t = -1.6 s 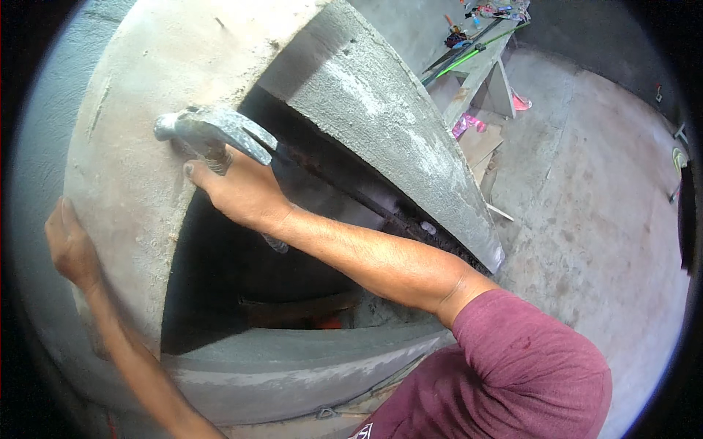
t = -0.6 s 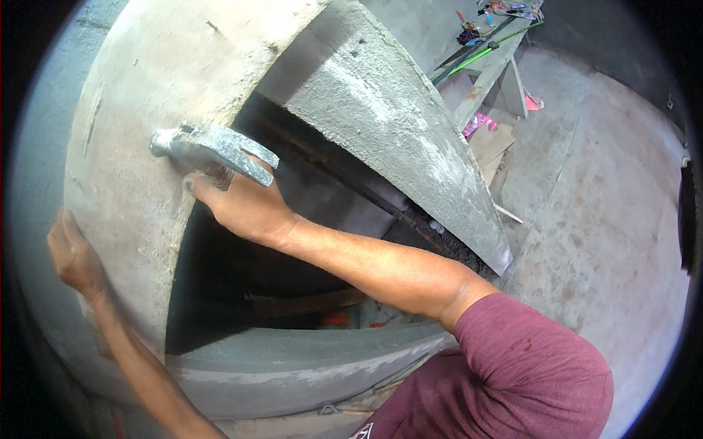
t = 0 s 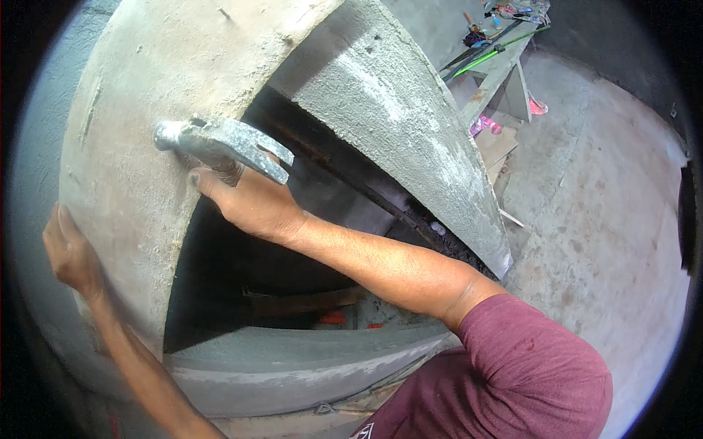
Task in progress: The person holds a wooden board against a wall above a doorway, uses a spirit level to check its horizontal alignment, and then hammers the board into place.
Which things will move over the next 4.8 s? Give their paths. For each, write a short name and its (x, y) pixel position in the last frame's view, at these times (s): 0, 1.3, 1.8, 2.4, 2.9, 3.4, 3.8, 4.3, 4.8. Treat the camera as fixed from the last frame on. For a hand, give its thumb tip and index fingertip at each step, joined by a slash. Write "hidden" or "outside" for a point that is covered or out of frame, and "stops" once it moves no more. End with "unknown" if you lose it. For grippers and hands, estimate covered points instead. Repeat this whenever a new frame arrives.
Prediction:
claw hammer with wrapped handle: (223, 167) outside outside outside outside outside outside outside (207, 71)
left hand: (67, 213)/(60, 204) (79, 185)/(63, 188) (77, 186)/(62, 188) (78, 185)/(66, 186) (78, 184)/(65, 187) (78, 183)/(65, 185) (79, 183)/(67, 185) (79, 178)/(67, 180) (77, 168)/(64, 177)
right hand: (202, 180)/(198, 152) (334, 14)/(357, 42) (286, 11)/(335, 21) outside/(349, 37) outside/(360, 4) outside outside/(352, 1) outside (188, 108)/(242, 114)

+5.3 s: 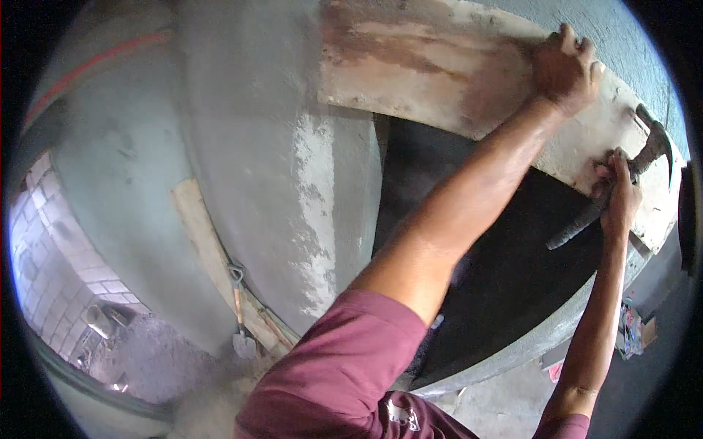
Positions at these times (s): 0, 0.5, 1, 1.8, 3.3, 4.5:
claw hammer with wrapped handle: (624, 179) (624, 180) (623, 174) (627, 184) (677, 276) (679, 248)
left hand: (592, 69)/(581, 52) (320, 92)/(300, 94) (340, 79)/(318, 82) (423, 333)/(425, 331) (550, 128)/(576, 117) (549, 124)/(576, 117)

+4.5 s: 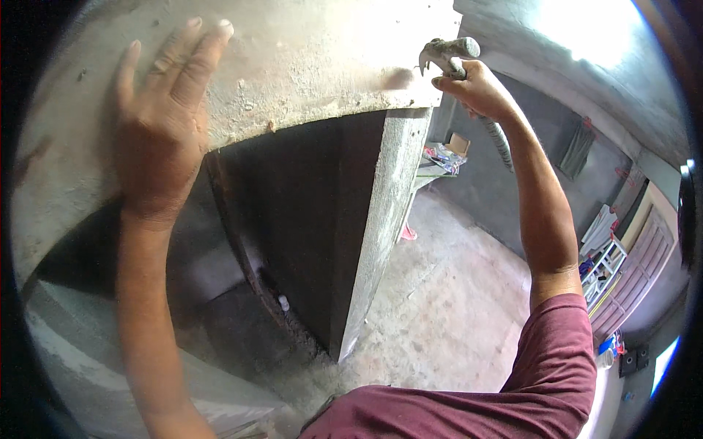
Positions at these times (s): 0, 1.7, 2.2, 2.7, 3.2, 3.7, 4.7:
claw hammer with wrapped handle: (470, 86) (438, 284) (460, 150) (488, 127) (497, 131) (478, 132) (407, 330)
right hand: (435, 83)/(447, 88) (433, 275)/(436, 276) (464, 173)/(445, 179) (486, 149)/(464, 158) (494, 154)/(470, 163) (471, 157)/(455, 167) (411, 335)/(407, 347)

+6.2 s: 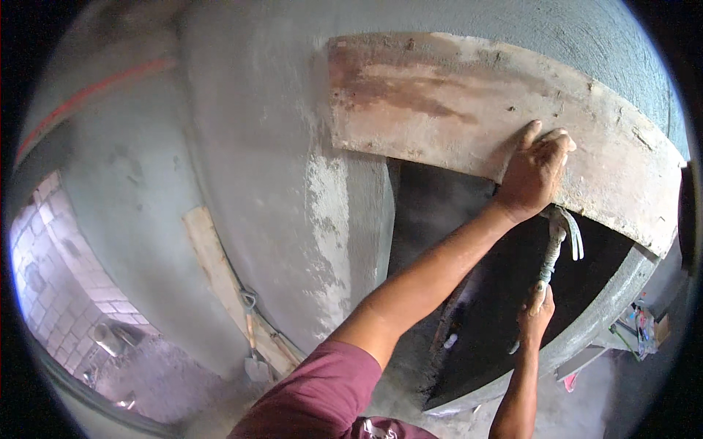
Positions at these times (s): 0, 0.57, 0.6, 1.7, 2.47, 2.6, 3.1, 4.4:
claw hammer with wrapped handle: (547, 269) (541, 267) (543, 266) (534, 274) (523, 141) (517, 138) (522, 136) (528, 129)
left hand: (562, 161)/(569, 144) (366, 226)/(360, 215) (365, 217)/(354, 207) (360, 130)/(344, 125) (365, 130)/(344, 122) (367, 132)/(349, 124) (340, 138)/(338, 132) (358, 119)/(354, 115)
right hand: (544, 284)/(533, 294) (538, 279)/(529, 287) (541, 280)/(532, 288) (530, 286)/(526, 295) (529, 181)/(546, 194) (525, 168)/(546, 180) (525, 167)/(546, 177) (533, 163)/(548, 172)

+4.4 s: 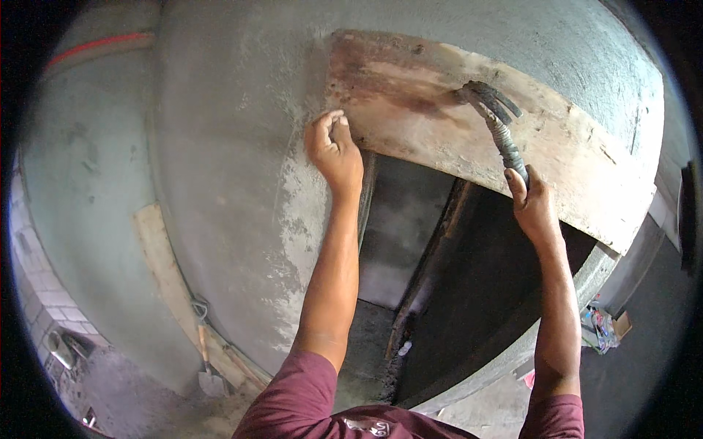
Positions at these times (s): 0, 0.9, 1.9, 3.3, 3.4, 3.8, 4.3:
claw hammer with wrapped handle: (504, 140) (508, 139) (515, 138) (432, 153) (417, 143) (508, 144) (493, 148)
left hand: (338, 118)/(334, 113) (344, 103)/(340, 101) (360, 124)/(356, 122) (356, 128)/(350, 123) (358, 130)/(355, 126) (363, 127)/(360, 123) (373, 174)/(367, 170)
right hand: (508, 171)/(519, 180) (514, 168)/(522, 177) (521, 165)/(528, 175) (432, 172)/(457, 160) (435, 169)/(459, 157) (511, 172)/(528, 178) (500, 175)/(515, 184)

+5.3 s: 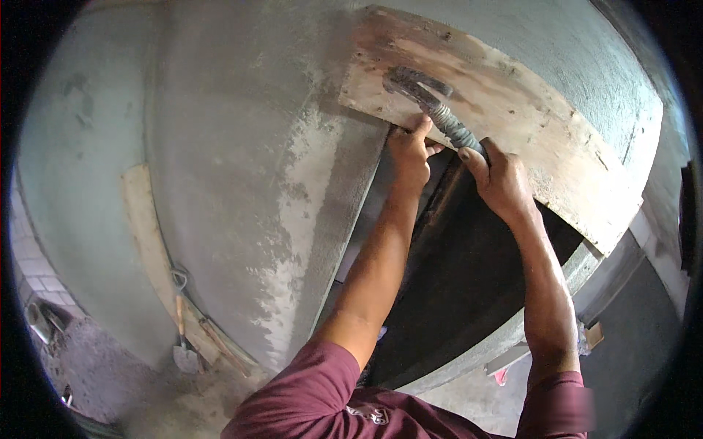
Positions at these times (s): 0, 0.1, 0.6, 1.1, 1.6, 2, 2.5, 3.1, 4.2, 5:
claw hammer with wrapped handle: (446, 121) (460, 132) (435, 126) (427, 116) (453, 205) (427, 349) (391, 422) outside outside hidden
left hand: (430, 120)/(429, 117) (438, 124)/(439, 120) (430, 132)/(428, 120) (431, 131)/(426, 121) (428, 124)/(419, 119) (377, 186)/(351, 166) (358, 206)/(341, 178) (289, 381)/(291, 369) (314, 435)/(314, 427) (379, 433)/(379, 430)
right hand: (467, 156)/(484, 160) (466, 158)/(483, 160) (445, 153)/(464, 152) (449, 154)/(468, 156) (449, 221)/(468, 221) (427, 359)/(433, 362) (391, 433)/(399, 434) outside outside outside

